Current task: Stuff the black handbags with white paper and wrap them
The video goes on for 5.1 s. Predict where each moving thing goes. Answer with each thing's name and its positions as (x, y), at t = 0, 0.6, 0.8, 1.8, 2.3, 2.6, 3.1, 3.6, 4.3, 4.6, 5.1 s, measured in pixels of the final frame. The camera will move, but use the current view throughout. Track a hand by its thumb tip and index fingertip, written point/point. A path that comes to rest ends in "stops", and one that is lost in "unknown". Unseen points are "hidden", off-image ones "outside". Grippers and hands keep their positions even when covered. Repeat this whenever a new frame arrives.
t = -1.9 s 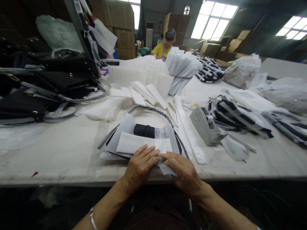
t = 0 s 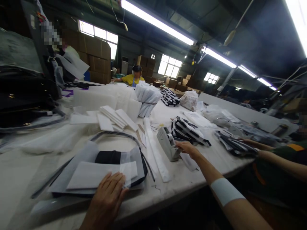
black handbag in white wrapping: (102, 169) (102, 169) (102, 169) (102, 169) (102, 169) (102, 169) (101, 170) (117, 169) (123, 170) stops
left hand: (126, 188)/(128, 178) (125, 187)/(129, 179) (126, 186)/(128, 178) (126, 187)/(126, 177) (126, 186)/(125, 177) (126, 187)/(126, 177) (119, 192)/(123, 182) (75, 177)/(79, 174) (78, 197)/(95, 182) (80, 207)/(92, 187) (83, 212)/(89, 205)
right hand: (174, 141)/(176, 147) (176, 141)/(178, 140) (181, 145)/(183, 144) (125, 175)/(126, 172) (121, 170)/(122, 158) (126, 162)/(119, 144) (111, 174)/(106, 170) (105, 190)/(103, 168) (107, 192)/(98, 180) (105, 193)/(99, 181) (101, 200)/(96, 185)

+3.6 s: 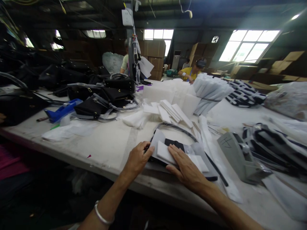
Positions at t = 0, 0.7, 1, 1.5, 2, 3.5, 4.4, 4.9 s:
black handbag in white wrapping: (178, 155) (184, 158) stops
left hand: (153, 146)/(153, 146) (154, 161)/(164, 157) (155, 168)/(162, 159) (156, 172)/(160, 170) (154, 164)/(161, 161) (157, 165)/(169, 160) (155, 169)/(165, 163) (173, 152)/(172, 146)
right hand: (169, 166)/(168, 149) (169, 168)/(164, 156) (167, 168)/(163, 157) (166, 171)/(163, 159) (167, 170)/(163, 157) (196, 181)/(197, 150) (171, 171)/(170, 156) (172, 170)/(166, 159)

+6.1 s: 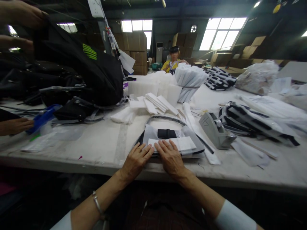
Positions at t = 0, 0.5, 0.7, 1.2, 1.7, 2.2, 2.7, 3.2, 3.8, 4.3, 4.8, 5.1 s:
black handbag in white wrapping: (169, 142) (169, 141) (169, 142) (170, 141) (174, 140) (169, 136) (156, 129) (160, 137) (157, 132) (154, 126) (161, 131) (163, 138)
translucent white paper band: (185, 144) (185, 144) (185, 144) (185, 144) (185, 144) (185, 144) (166, 124) (173, 134) (164, 128) (160, 121) (168, 127) (179, 139)
left hand: (145, 156)/(154, 150) (144, 153)/(153, 147) (143, 154)/(153, 147) (144, 149)/(152, 142) (151, 151)/(156, 143) (145, 144)/(152, 137) (138, 140)/(137, 130) (138, 148)/(142, 140) (136, 144)/(136, 135) (135, 141)/(133, 133) (137, 143)/(139, 135) (144, 147)/(151, 142)
right hand: (161, 152)/(154, 144) (157, 153)/(154, 143) (157, 152)/(154, 143) (153, 160)/(156, 141) (161, 148)/(156, 140) (154, 143)/(154, 139) (204, 143)/(204, 145) (207, 146)/(205, 149) (203, 144)/(201, 147) (175, 147)/(178, 137) (158, 151)/(158, 148) (175, 164)/(168, 159)

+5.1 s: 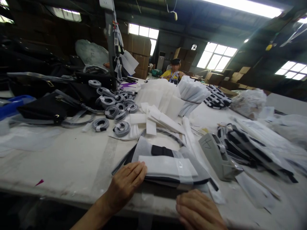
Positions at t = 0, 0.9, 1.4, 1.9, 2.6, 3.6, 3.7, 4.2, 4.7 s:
translucent white paper band: (145, 216) (153, 141) (155, 150) (154, 132) (150, 164) (147, 199) (145, 206) (151, 190) (148, 163)
left hand: (139, 178)/(148, 170) (142, 185)/(149, 175) (142, 186)/(149, 176) (142, 186)/(149, 175) (141, 184)/(149, 175) (145, 192)/(152, 186) (145, 192)/(152, 186) (145, 189)/(152, 183) (147, 174)/(149, 179)
right hand: (181, 214)/(173, 208) (152, 141)/(155, 140) (155, 151)/(154, 153) (157, 132)/(156, 134) (153, 182)/(148, 184) outside/(144, 220) (151, 224)/(143, 220) (157, 189)/(149, 190) (152, 166)/(154, 171)

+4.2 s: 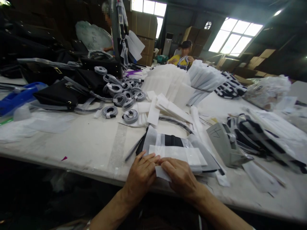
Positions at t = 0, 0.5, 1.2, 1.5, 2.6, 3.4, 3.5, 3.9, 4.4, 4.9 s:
black handbag in white wrapping: (177, 153) (177, 153) (177, 153) (177, 153) (177, 153) (177, 153) (177, 153) (177, 153) (173, 162) (173, 154)
translucent white paper band: (162, 169) (158, 149) (157, 146) (160, 144) (158, 148) (158, 148) (158, 148) (158, 148) (162, 155) hidden
left hand: (156, 168)/(162, 164) (157, 157)/(159, 161) (167, 164)/(168, 156) (165, 167)/(168, 157) (165, 169)/(170, 161) (166, 166)/(168, 157) (166, 166)/(167, 156) (166, 167)/(167, 156) (178, 185)/(174, 173) (139, 153)/(142, 152)
right hand: (167, 169)/(159, 170) (161, 150)/(164, 155) (163, 149)/(164, 151) (171, 142)/(169, 143) (261, 160)/(262, 167) (163, 153)/(164, 151) (161, 151)/(161, 149) (157, 149)/(158, 140) (152, 134)/(152, 123) (140, 143)/(139, 132)

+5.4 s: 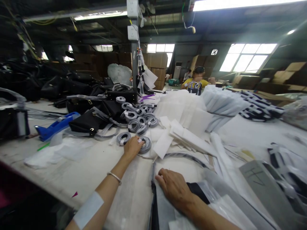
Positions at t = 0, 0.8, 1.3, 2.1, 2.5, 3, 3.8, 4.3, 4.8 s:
black handbag in white wrapping: (197, 206) outside (207, 217) (239, 201) stops
coiled wrapped strap: (144, 144) (180, 163) (184, 168) (182, 168) (182, 168) (182, 168) (188, 167) (185, 167) (184, 168)
small beige paper strip: hidden hidden hidden hidden (231, 147) (231, 146) (206, 178) (210, 172) (202, 160)
left hand: (143, 141)/(141, 140) (178, 157)/(175, 159) (185, 162)/(187, 159) (182, 160)/(182, 159) (181, 160)/(181, 158) (182, 161)/(182, 159) (186, 160)/(186, 157) (182, 159)/(184, 157) (182, 160)/(184, 158)
right hand: (158, 177)/(160, 179) (184, 176)/(180, 177) (204, 184)/(206, 191) (219, 192)/(217, 194) (232, 152)/(235, 150) (234, 146)/(237, 146) (215, 187)/(212, 183) (206, 172)/(205, 168) (207, 161)/(207, 163)

